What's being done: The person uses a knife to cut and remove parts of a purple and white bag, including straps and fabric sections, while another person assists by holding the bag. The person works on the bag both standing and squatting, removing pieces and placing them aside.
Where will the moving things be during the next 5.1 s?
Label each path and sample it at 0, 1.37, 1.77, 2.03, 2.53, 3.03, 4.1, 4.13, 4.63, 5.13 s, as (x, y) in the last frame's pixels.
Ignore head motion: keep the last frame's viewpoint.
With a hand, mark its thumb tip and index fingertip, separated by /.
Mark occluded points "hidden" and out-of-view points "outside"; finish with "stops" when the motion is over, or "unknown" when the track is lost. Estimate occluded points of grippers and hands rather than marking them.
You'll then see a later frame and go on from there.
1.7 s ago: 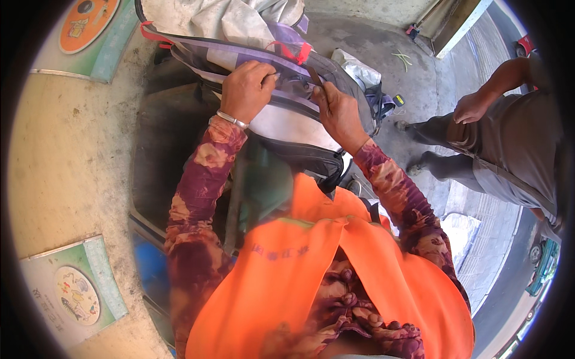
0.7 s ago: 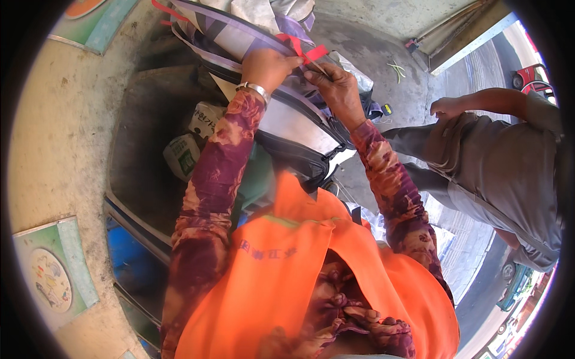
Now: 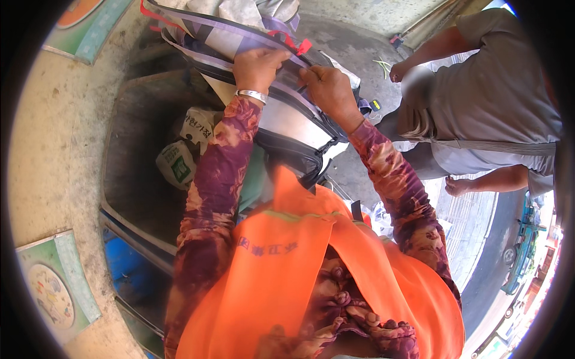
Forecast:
small knife: (304, 86) (288, 53) (305, 24) hidden hidden hidden hidden hidden hidden (354, 270)
purple and white bag: (271, 94) (277, 77) (274, 81) (270, 83) (270, 87) (276, 89) (267, 85) (270, 83) (266, 75) (266, 75)
small metal zipper slider: hidden hidden hidden hidden hidden (297, 66) (328, 110) (329, 113) (375, 155) hidden
left hand: (287, 52)/(282, 59) (275, 46)/(274, 50) (271, 43)/(269, 50) (275, 38)/(274, 42) (296, 70)/(290, 57) (289, 66)/(290, 59) (322, 115)/(324, 110) (324, 117)/(326, 112) (374, 156)/(374, 154) (400, 234)/(399, 232)
right hand: (303, 69)/(304, 83) (287, 57)/(291, 59) (311, 33)/(316, 41) (296, 63)/(303, 57) (308, 63)/(313, 65) (306, 66)/(311, 70) (340, 85)/(329, 85) (345, 95)/(333, 95) (345, 220)/(340, 219) (352, 271)/(349, 268)

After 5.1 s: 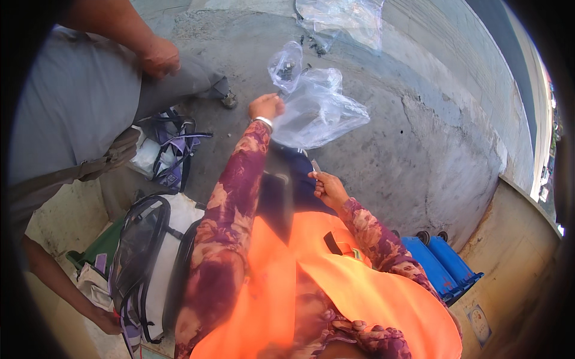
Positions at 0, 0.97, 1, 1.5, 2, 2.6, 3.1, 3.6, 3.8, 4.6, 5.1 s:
small knife: (316, 168) (255, 148) (247, 152) (213, 226) (166, 267) (168, 301) (169, 304) (172, 307) (180, 309) (188, 318) (182, 320)
purple and white bag: (153, 265) (153, 265) (153, 265) (153, 265) (129, 278) (139, 291) (144, 289) (150, 291) (152, 292) (154, 297) (145, 300)
black zipper piece: hidden hidden hidden hidden (157, 295) (171, 308) (177, 313) (183, 314) (185, 315) (184, 325) (172, 345)
left hand: (275, 96)/(276, 95) (221, 222)/(217, 217) (214, 233)/(210, 227) (163, 279)/(169, 285) (152, 297)/(157, 294) (169, 311)/(172, 309) (177, 309)/(183, 312) (183, 313)/(184, 315) (185, 313)/(185, 316) (185, 325)/(184, 327) (174, 346)/(176, 347)
right hand: (316, 172)/(311, 176) (269, 155)/(265, 155) (260, 157)/(257, 158) (219, 224)/(226, 223) (169, 267)/(178, 260) (164, 299)/(165, 295) (171, 302)/(177, 300) (173, 306)/(176, 302) (177, 306)/(178, 301) (189, 320)/(191, 314) (194, 330)/(196, 322)

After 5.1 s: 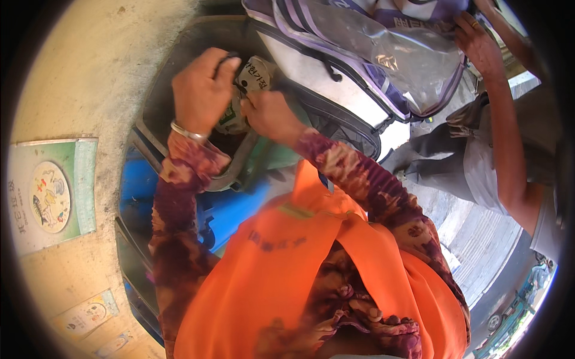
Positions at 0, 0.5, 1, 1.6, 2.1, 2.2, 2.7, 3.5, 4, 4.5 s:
small knife: (266, 95) (267, 84) (292, 54) hidden hidden hidden (296, 22) hidden hidden (247, 38)
purple and white bag: (337, 72) (339, 64) (356, 55) (347, 52) (348, 58) (349, 55) (360, 57) (351, 53) (343, 59) (334, 47)
black zipper piece: (231, 59) (225, 65) (269, 41) (245, 61) (233, 63) (181, 56) (287, 50) (267, 61) (217, 79) (169, 104)
left hand: (230, 65)/(223, 63) (223, 59)/(219, 57) (268, 36)/(276, 32) (251, 66)/(247, 67) (225, 59)/(223, 57) (196, 49)/(199, 53) (292, 57)/(292, 45) (268, 63)/(260, 64) (216, 46)/(214, 52) (175, 104)/(179, 110)
right hand: (245, 110)/(254, 115) (278, 97)/(282, 104) (300, 68)/(302, 76) (262, 68)/(272, 69) (241, 78)/(249, 80) (251, 67)/(259, 68) (292, 24)/(298, 27) (281, 71)/(288, 71) (249, 98)/(254, 97) (248, 61)/(249, 75)

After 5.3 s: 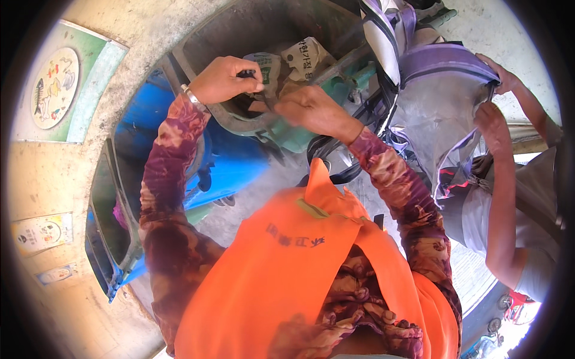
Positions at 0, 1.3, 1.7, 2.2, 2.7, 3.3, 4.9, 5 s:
small knife: (261, 106) hidden (369, 230) (340, 260) (376, 245) (376, 208) (494, 125) hidden
purple and white bag: (386, 67) (386, 67) (386, 67) (386, 67) (386, 67) (389, 61) outside outside
black zipper piece: (249, 74) (361, 118) (407, 222) hidden hidden hidden hidden hidden
left hand: (259, 84)/(254, 85) (369, 130)/(364, 134) (406, 228)/(406, 228) (399, 249)/(398, 242) (386, 216)/(382, 213) (377, 90)/(411, 67) unknown
right hand: (282, 107)/(291, 115) (384, 176)/(386, 173) (365, 230)/(360, 232) (337, 261)/(331, 257) (373, 251)/(367, 250) (375, 213)/(375, 213) (487, 140)/(492, 133) unknown

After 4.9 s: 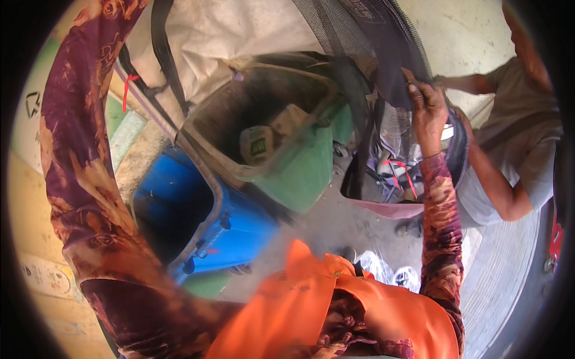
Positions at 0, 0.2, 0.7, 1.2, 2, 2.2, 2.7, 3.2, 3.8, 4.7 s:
small knife: (410, 77) (403, 24) hidden hidden (143, 198) (176, 167) (226, 162) (224, 159) (170, 182) (147, 217)
purple and white bag: (256, 36) (210, 45) (178, 119) (211, 135) (209, 177) (215, 179) (254, 176) (245, 181) (211, 195) (217, 192)
black zipper piece with strap: hidden hidden (113, 196) (113, 196) (113, 196) (132, 183) (180, 155) (167, 172) (144, 199) (138, 230)
right hand: (411, 88)/(412, 84) (412, 33)/(414, 28) outside (278, 43)/(279, 43) (147, 193)/(142, 191) (180, 156)/(179, 153) (232, 166)/(230, 155) (234, 165)/(230, 155) (178, 188)/(179, 181) (154, 219)/(152, 214)

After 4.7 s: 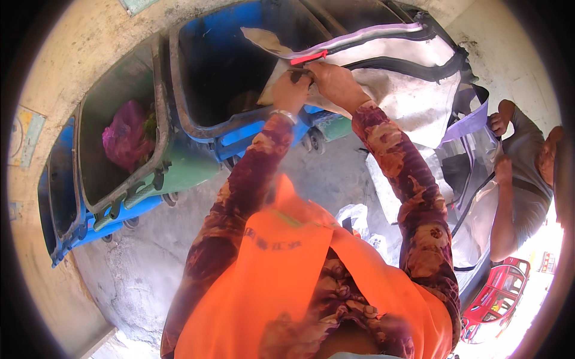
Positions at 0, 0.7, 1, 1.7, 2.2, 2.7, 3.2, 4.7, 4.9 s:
small knife: (298, 69) hidden hidden (290, 85) (275, 104) (260, 123) (217, 91) (271, 85) (273, 78)
purple and white bag: (386, 85) (382, 93) (390, 100) (377, 107) (380, 114) (375, 120) (357, 99) stops
black zipper piece with strap: (298, 76) hidden hidden (265, 104) (257, 92) (206, 79) (170, 98) (252, 107) (255, 102)
left hand: (305, 76)/(300, 78) (281, 101)/(278, 104) (278, 108)/(277, 109) (256, 110)/(257, 107) (250, 96)/(254, 91) (195, 66)/(200, 66) (154, 90)/(163, 87) (262, 119)/(258, 91) (253, 123)/(253, 101)
right hand: (315, 75)/(312, 69) (292, 103)/(287, 97) (295, 109)/(289, 103) (302, 93)/(305, 89) (294, 111)/(291, 105) (268, 137)/(265, 129) (230, 102)/(221, 104) (265, 111)/(264, 107) (284, 96)/(286, 94)

